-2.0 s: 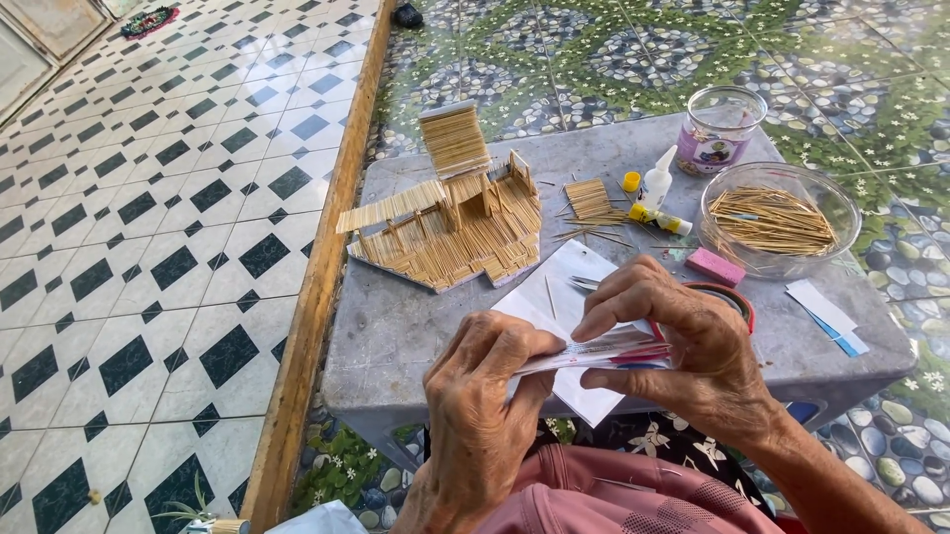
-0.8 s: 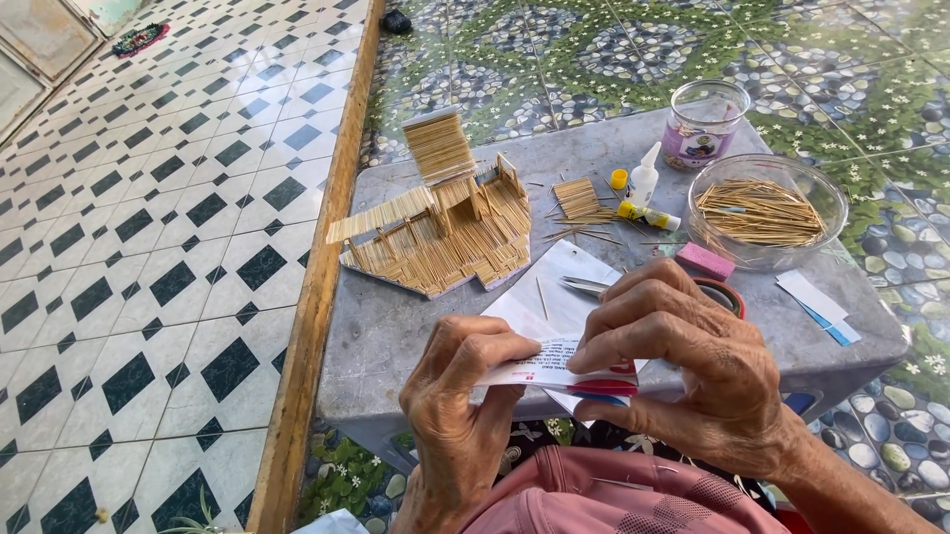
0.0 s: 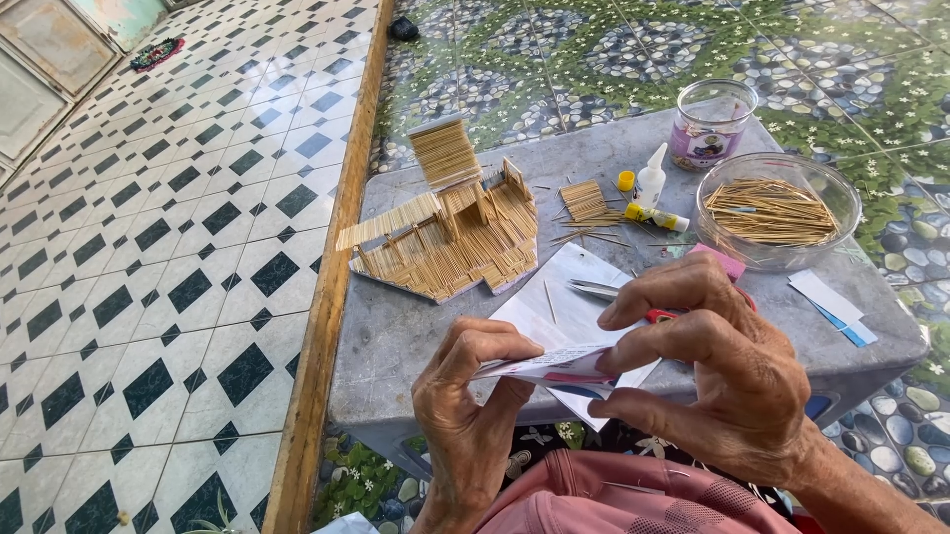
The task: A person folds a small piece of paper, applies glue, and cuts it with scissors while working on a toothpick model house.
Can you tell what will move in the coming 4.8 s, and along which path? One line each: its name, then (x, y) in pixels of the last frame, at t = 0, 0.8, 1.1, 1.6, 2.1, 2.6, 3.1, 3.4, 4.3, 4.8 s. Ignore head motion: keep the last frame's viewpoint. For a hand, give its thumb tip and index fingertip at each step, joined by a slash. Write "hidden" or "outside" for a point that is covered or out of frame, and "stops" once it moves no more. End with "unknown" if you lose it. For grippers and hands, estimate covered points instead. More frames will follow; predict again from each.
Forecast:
small folded printed paper: (549, 365) (577, 371) (560, 365) (581, 402) (581, 394) (576, 343) (553, 339) (549, 350) (532, 367) (536, 352)
left hand: (540, 357)/(537, 353) (559, 366)/(548, 363) (558, 365)/(547, 361) (566, 377)/(548, 393) (580, 388)/(536, 405) (554, 367)/(539, 367) (508, 345)/(505, 360) (512, 350)/(494, 375) (513, 346)/(502, 361) (538, 369)/(521, 367)
right hand: (594, 408)/(609, 357) (591, 375)/(595, 342) (576, 359)/(579, 347) (585, 348)/(586, 352) (596, 332)/(598, 338) (608, 314)/(614, 334) (581, 343)/(595, 335) (576, 348)/(591, 344) (553, 363)/(565, 363) (581, 355)/(573, 344)

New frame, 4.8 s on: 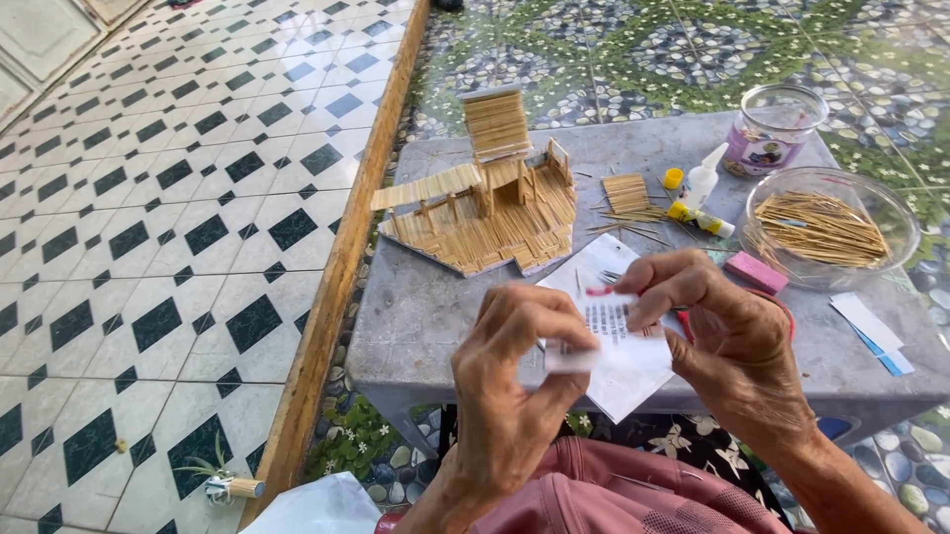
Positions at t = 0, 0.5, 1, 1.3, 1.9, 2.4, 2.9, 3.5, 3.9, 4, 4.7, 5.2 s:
small folded printed paper: (601, 329) (627, 335) (604, 336) (557, 386) (617, 374) (631, 391) (631, 379) (624, 361) (628, 364) (627, 365) (620, 360) (618, 357)
left hand: (604, 346)/(587, 341) (609, 364)/(627, 383) (584, 328)/(575, 329) (571, 310)/(598, 355) (571, 321)/(661, 341) (635, 379)/(648, 369) (633, 375)/(642, 359) (649, 360)/(675, 362) (653, 368)/(668, 360) (653, 367)/(668, 345) (640, 350)/(665, 340) (643, 352)/(657, 363)
right hand: (649, 338)/(637, 327) (662, 327)/(661, 332) (646, 346)/(644, 330) (685, 320)/(628, 285) (652, 338)/(650, 332) (653, 347)/(660, 330) (647, 355)/(647, 328) (643, 341)/(639, 332) stops

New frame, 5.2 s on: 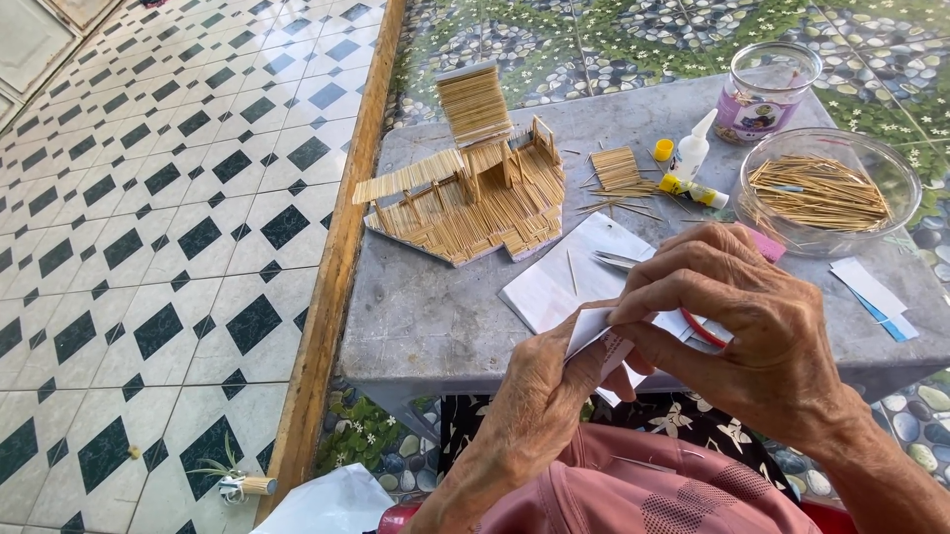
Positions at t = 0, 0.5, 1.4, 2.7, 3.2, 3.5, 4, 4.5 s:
small folded printed paper: (598, 343) (600, 342) (605, 357) (539, 315) (562, 326) (568, 330) (576, 341) (580, 346)
red-handled scissors: (687, 304) (687, 304) (687, 304) (711, 291) (722, 322) (712, 332) (714, 343) (720, 354)
left hand: (623, 335)/(641, 345) (624, 338)/(634, 354) (614, 329)/(647, 357) (547, 296)/(590, 280) (572, 313)/(616, 306) (590, 324)/(620, 318) (599, 332)/(626, 338) (600, 337)/(631, 335)
right hand: (615, 326)/(618, 321) (617, 321)/(617, 321) (618, 317)/(620, 316) (747, 330)/(739, 302) (726, 390)/(744, 297) (715, 395)/(730, 309) (714, 409)/(737, 330) (732, 434)/(738, 339)

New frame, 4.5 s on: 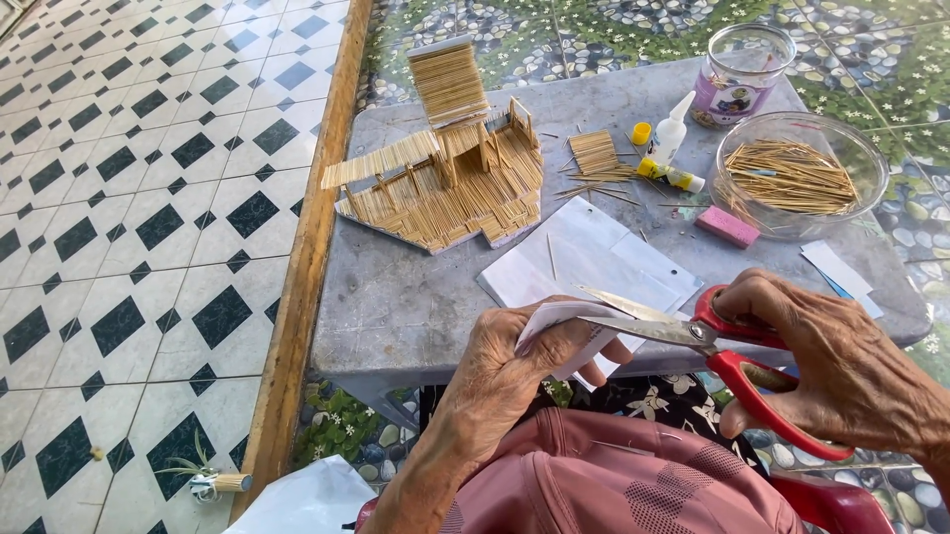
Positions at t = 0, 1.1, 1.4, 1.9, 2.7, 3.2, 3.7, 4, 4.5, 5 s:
small folded printed paper: (567, 332) (564, 327) (569, 331) (581, 344) (599, 361) (597, 350) (593, 336) (595, 334) (561, 312) (544, 307)
red-handled scissors: (707, 337) (714, 340) (716, 343) (709, 344) (695, 345) (695, 297) (682, 260) (716, 275) stops
left hand: (588, 323)/(619, 319) (585, 316)/(615, 321) (585, 322)/(615, 330) (598, 335)/(626, 353) (615, 351)/(639, 378) (612, 336)/(633, 359) (598, 309)/(640, 302) (601, 308)/(625, 279) (553, 293)/(555, 294) (521, 287)/(536, 272)
right hand: (717, 416)/(721, 321) (711, 405)/(739, 341) (716, 395)/(741, 340) (715, 386)/(732, 342) (697, 409)/(720, 341) (686, 353)/(713, 317) (694, 287)/(704, 257) (656, 310)/(652, 282) (594, 279)/(619, 294) (582, 305)/(572, 299)

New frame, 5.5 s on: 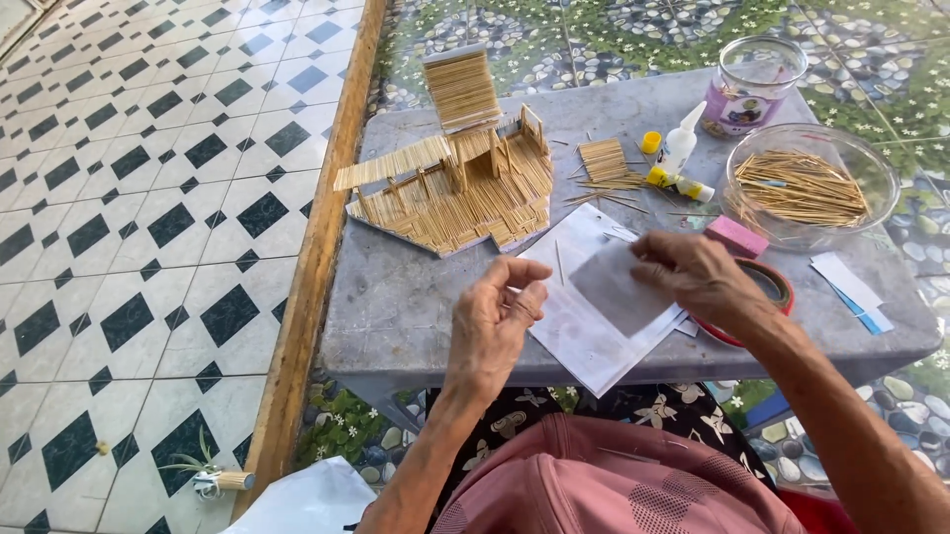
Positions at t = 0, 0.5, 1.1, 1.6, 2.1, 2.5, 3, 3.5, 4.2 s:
small folded printed paper: (620, 288) (603, 317) (587, 316) stops
red-handled scissors: (720, 282) (720, 282) (720, 282) (720, 282) (687, 257) (688, 261) (729, 275) stops
white glue bottle: (680, 142) (680, 142) (680, 142) (680, 142) (680, 142) (680, 142) (680, 142) (677, 136) (674, 107)
single toothpick: (560, 263) (560, 263) (542, 267) stops
left hand: (539, 284)/(542, 275) (533, 298)/(541, 302) (544, 304)/(545, 303) (533, 295)/(541, 293) (532, 296)/(543, 296) (608, 404)/(595, 340) (564, 356)/(571, 359) (542, 352)/(555, 357) (562, 393)/(548, 383)
right hand: (642, 265)/(633, 261) (580, 288)/(569, 290) (547, 273)/(563, 271) (554, 275)/(563, 270) (657, 239)/(660, 233) (734, 305)/(742, 268) (774, 321)/(781, 292) (679, 156)/(709, 126) (661, 120)/(691, 102)

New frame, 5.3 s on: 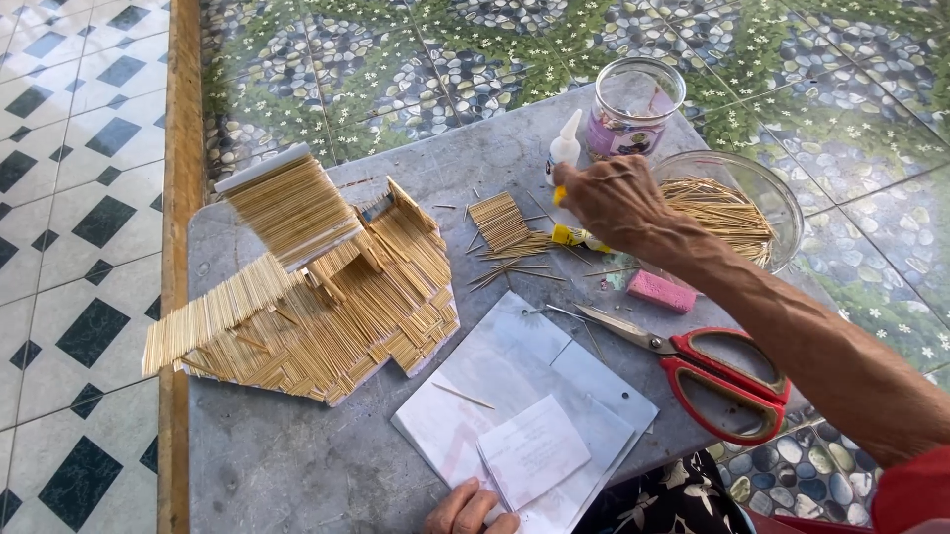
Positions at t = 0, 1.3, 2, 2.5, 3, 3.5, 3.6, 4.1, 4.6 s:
yellow glue stick cap: (561, 194) (591, 197) stops
yellow and white glue stick: (580, 239) (580, 239) (580, 239) (580, 239) (580, 239) (580, 239) (599, 232) (613, 238) (613, 238)
small square toothpick panel: (499, 220) (482, 168) (472, 189) stops
clear bowl of toothpicks: (718, 221) (718, 221) (718, 221) (718, 221) (718, 221) (715, 233) (716, 247) (701, 244) (710, 249)
pink rectangular block: (661, 291) (661, 291) (661, 291) (661, 291) (661, 291) (661, 291) (646, 306) stops
left hand: (514, 525)/(514, 514) (501, 525)/(514, 520) (499, 522)/(512, 522) (493, 523)/(506, 522) (505, 528)/(506, 499) outside/(511, 510) outside/(516, 517) outside/(515, 515) outside/(520, 528)
right hand: (566, 191)/(576, 190) (493, 160)/(493, 158) (481, 190)/(467, 165) (528, 255)/(532, 252) (712, 243)/(717, 234) (733, 299)/(742, 296) (744, 308)/(747, 302) (736, 287)/(763, 273) (745, 254)/(743, 259)

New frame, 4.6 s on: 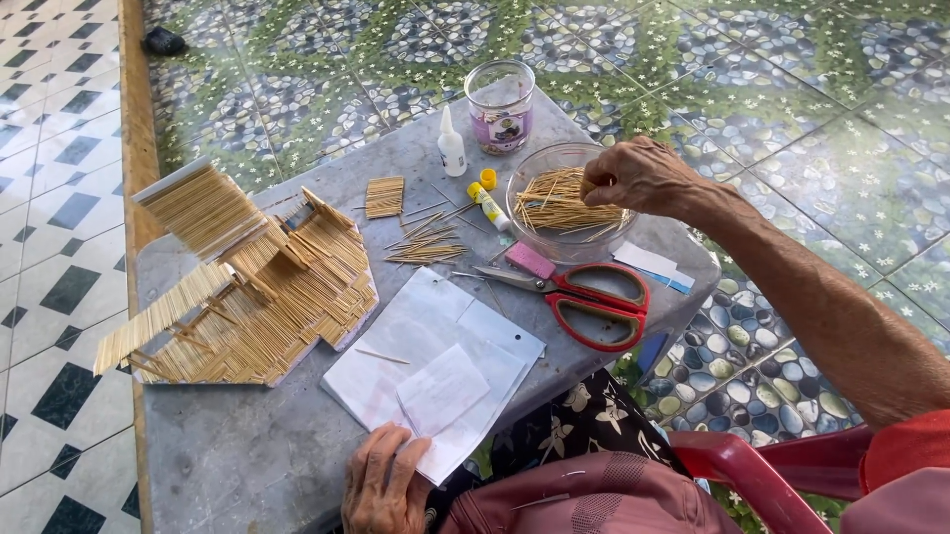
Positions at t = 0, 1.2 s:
yellow and white glue stick: (488, 206) (507, 139)
right hand: (589, 198)/(591, 204) (500, 139)/(497, 130)

